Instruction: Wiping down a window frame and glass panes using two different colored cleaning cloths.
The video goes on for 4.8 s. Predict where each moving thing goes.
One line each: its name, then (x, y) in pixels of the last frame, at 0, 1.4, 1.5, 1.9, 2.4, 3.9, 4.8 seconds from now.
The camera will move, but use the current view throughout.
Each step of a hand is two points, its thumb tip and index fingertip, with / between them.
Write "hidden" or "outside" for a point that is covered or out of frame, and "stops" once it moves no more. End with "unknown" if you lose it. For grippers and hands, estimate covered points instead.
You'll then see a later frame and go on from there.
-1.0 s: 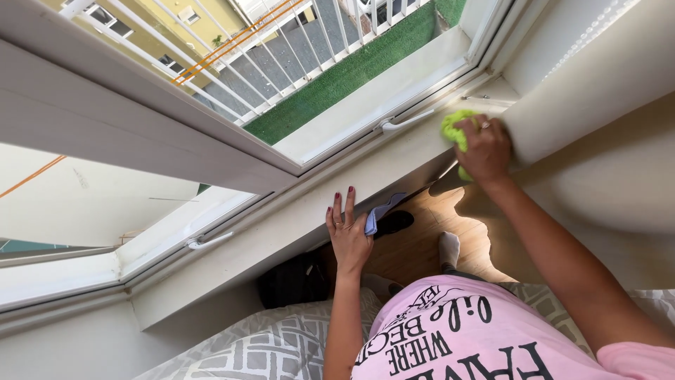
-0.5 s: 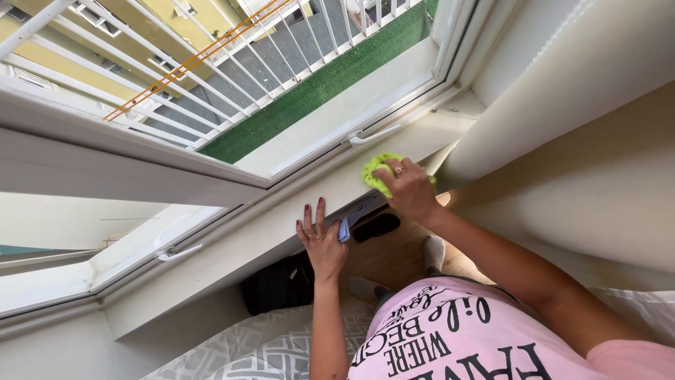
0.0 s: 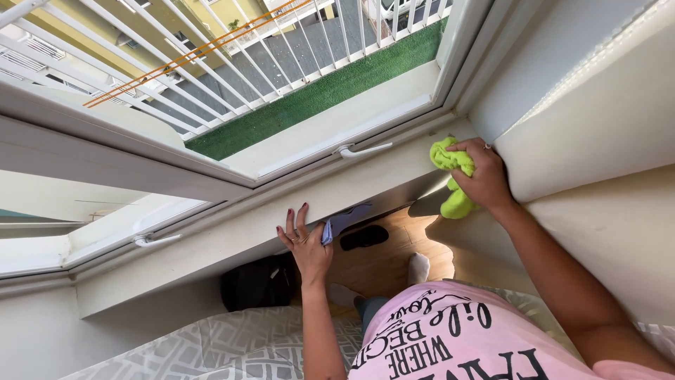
lime green cloth: (451, 164) (423, 158) (377, 177) (437, 153) (386, 174) (402, 166) (396, 174)
right hand: (455, 168)/(448, 150) (418, 172)/(416, 156) (378, 185)/(373, 173) (434, 163)/(434, 150) (391, 181)/(385, 170) (403, 175)/(396, 167) (401, 181)/(393, 174)

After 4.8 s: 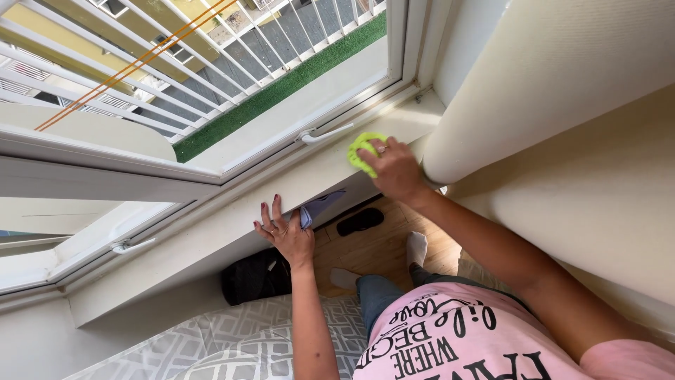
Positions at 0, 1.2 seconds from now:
lime green cloth: (365, 152) (390, 149)
light blue cloth: (314, 210) (265, 196)
left hand: (300, 208)/(299, 213) (312, 235)/(296, 207)
right hand: (371, 159)/(361, 153) (398, 159)/(386, 142)

